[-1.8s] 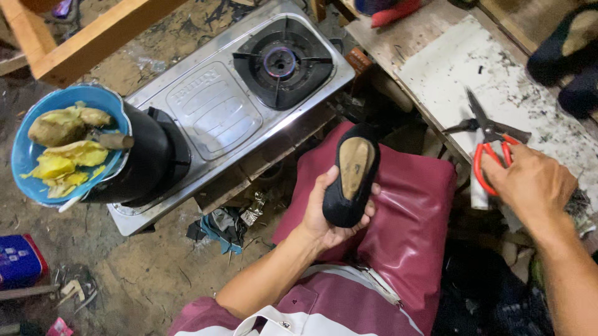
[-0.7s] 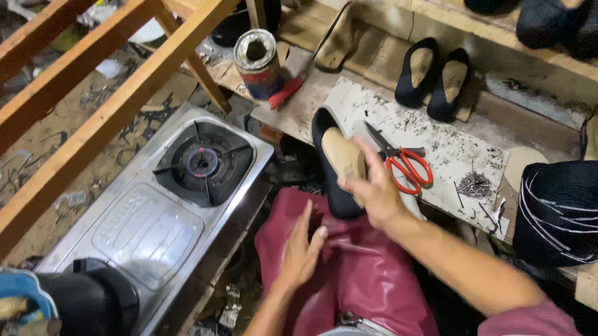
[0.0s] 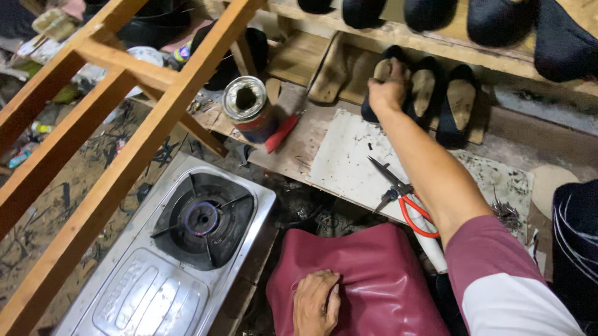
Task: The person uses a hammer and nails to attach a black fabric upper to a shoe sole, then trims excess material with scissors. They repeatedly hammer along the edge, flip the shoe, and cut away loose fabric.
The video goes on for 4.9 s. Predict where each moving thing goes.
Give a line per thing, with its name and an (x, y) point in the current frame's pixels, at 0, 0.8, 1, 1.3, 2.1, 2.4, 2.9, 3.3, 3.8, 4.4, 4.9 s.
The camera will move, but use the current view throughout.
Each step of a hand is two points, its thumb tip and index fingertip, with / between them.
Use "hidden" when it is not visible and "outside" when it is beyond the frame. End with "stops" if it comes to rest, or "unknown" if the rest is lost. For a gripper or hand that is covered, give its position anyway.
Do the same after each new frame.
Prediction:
wooden shoe last: (329, 71) (329, 71) (329, 71) (329, 71) (323, 118) (342, 224) (230, 210) (101, 193) (240, 226) (355, 313) outside
left hand: (336, 288)/(336, 275) (341, 289)/(337, 273) (328, 235)/(313, 208) (325, 116)/(297, 86) (319, 138)/(316, 137) (340, 269)/(321, 247) outside/(385, 329) outside outside (360, 335)/(380, 319) outside/(372, 315)
right hand: (364, 65)/(398, 32) (376, 306)/(371, 285) (371, 317)/(368, 303) (362, 310)/(361, 299) (355, 285)/(354, 269) (355, 263)/(359, 244) (256, 213)/(261, 194) (146, 194)/(156, 184) (280, 216)/(286, 207) (401, 295)/(393, 273) outside

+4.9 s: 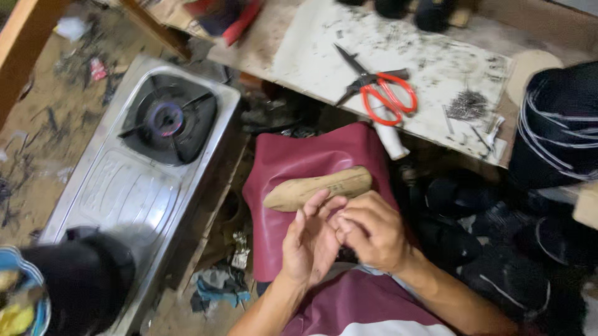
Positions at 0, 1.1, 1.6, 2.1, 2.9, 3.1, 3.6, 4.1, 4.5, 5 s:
black fabric shoe upper: hidden hidden outside (395, 141) (365, 181) (353, 189) (352, 198) stops
black fabric shoe upper: hidden hidden outside (453, 139) (582, 73) outside outside outside outside outside
stack of black fabric uppers: (559, 126) (593, 139) (581, 150) stops
left hand: (296, 214)/(324, 192) (298, 243)/(315, 224) (296, 237)/(311, 218) (360, 192)/(366, 179) (320, 216)/(331, 202) (306, 230)/(320, 222) (310, 233)/(323, 223) stops
right hand: (342, 221)/(341, 215) (564, 121)/(566, 108) outside (424, 204)/(426, 199) (565, 126)/(563, 117) outside/(596, 101) (552, 136)/(568, 118) outside (582, 136)/(595, 119) (556, 169)/(586, 149)

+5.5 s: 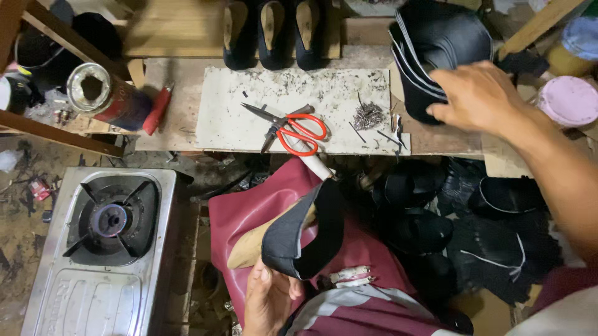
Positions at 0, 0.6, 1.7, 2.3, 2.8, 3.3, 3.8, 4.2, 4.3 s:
wooden shoe last: (254, 243) (254, 243) (254, 243) (254, 243) (254, 243) (254, 243) (278, 220) stops
black fabric shoe upper: (303, 231) (277, 216) (185, 230) (48, 224) (136, 196) (269, 227) (271, 222) stops
stack of black fabric uppers: (437, 67) (347, 79) stops
left hand: (263, 270)/(285, 248) (220, 290)/(255, 279) (138, 259)/(152, 236) (199, 246)/(200, 232) (159, 267)/(170, 236) (244, 262)/(247, 256) (233, 258)/(233, 259) stops
right hand: (433, 113)/(438, 85) (317, 269)/(300, 255) (254, 217)/(247, 206) (72, 218)/(73, 201) (194, 189)/(190, 178) (330, 212)/(323, 204) (318, 208)/(305, 190) (316, 209)/(311, 194) (322, 210)/(310, 193)

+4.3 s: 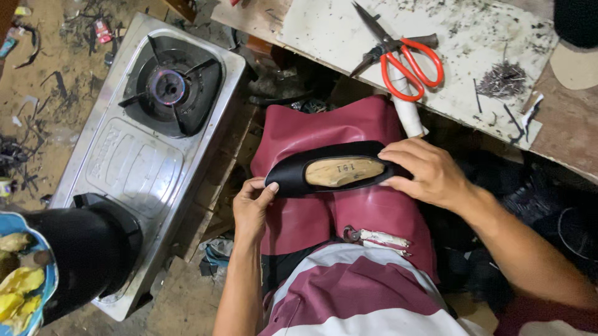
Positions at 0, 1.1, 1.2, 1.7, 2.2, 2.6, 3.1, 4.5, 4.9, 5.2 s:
wooden shoe last: (336, 172) (334, 169) (334, 169) (335, 182) (333, 198) (338, 200) (330, 203) (319, 183) (315, 214) (313, 212)
black fabric shoe upper: (327, 169) (325, 165) (325, 164) (327, 175) (328, 187) (333, 187) (324, 191) (327, 173) (321, 205) (318, 205)
left hand: (275, 185)/(271, 183) (274, 179)/(271, 179) (272, 178)/(269, 179) (262, 190)/(260, 192) (264, 210)/(260, 209) (269, 206)/(265, 206) (257, 202)/(256, 202) (320, 203)/(307, 157) (312, 188)/(315, 166) (306, 179)/(313, 168)
right hand: (391, 181)/(387, 158) (385, 173)/(384, 155) (387, 171)/(385, 153) (385, 189)/(388, 159) (390, 193)/(391, 164) (395, 194)/(397, 164) (389, 226)/(377, 196) (347, 188)/(346, 162) (325, 193)/(324, 178) (330, 189)/(333, 171)

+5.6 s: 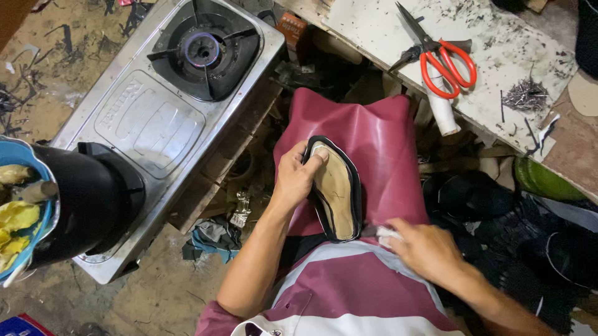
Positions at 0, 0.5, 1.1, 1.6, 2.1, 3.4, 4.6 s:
wooden shoe last: (334, 190) (347, 203) (361, 210) (379, 225) (369, 211) (354, 213) (348, 204)
black fabric shoe upper: (334, 189) (348, 198) (361, 200) (382, 220) (374, 199) (358, 209) (349, 199)
pincers with white-wrapped handles: (385, 233) (379, 219) (395, 225) (433, 243) (396, 213) (382, 214) (383, 206)
left hand: (323, 153)/(326, 153) (345, 178)/(349, 165) (363, 194)/(366, 177) (384, 228)/(390, 204) (373, 208)/(377, 178) (356, 185)/(360, 179) (336, 189)/(344, 158)
right hand: (387, 239)/(391, 222) (382, 232)/(375, 220) (409, 244)/(385, 224) (425, 245)/(421, 248) (392, 219)/(396, 218) (378, 218)/(387, 223) (383, 222)/(382, 211)

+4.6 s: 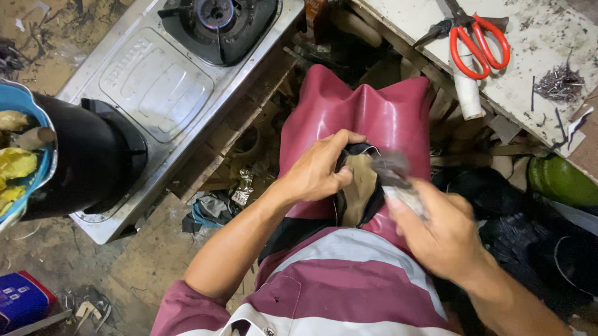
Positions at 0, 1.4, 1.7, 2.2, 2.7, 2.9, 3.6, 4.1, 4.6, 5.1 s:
wooden shoe last: (358, 187) (353, 160) (341, 172) (350, 235) (352, 240) (356, 243) (366, 216) (369, 147) (364, 151) (359, 155)
black fabric shoe upper: (360, 182) (349, 160) (338, 169) (353, 222) (354, 226) (357, 230) (362, 204) (369, 147) (364, 151) (361, 154)
pincers with white-wrapped handles: (400, 189) (419, 255) (419, 255) (419, 255) (419, 255) (419, 255) (419, 255) (399, 251) (431, 209) (452, 169)
left hand: (347, 170)/(359, 138) (315, 149)/(317, 133) (311, 156)/(319, 136) (328, 196)/(335, 180) (322, 196)/(319, 199) (325, 198)/(326, 199) (332, 190)/(371, 172) (395, 176)/(394, 145) (390, 176)/(385, 151) (390, 173)/(388, 153)
right hand: (396, 206)/(395, 196) (379, 207)/(398, 177) (374, 239)/(383, 205) (396, 207)/(396, 200) (396, 207)/(397, 204) (397, 209)/(394, 205) (389, 200)/(388, 192) (385, 260)/(393, 226) (411, 228)/(415, 223) (414, 170)/(409, 165)

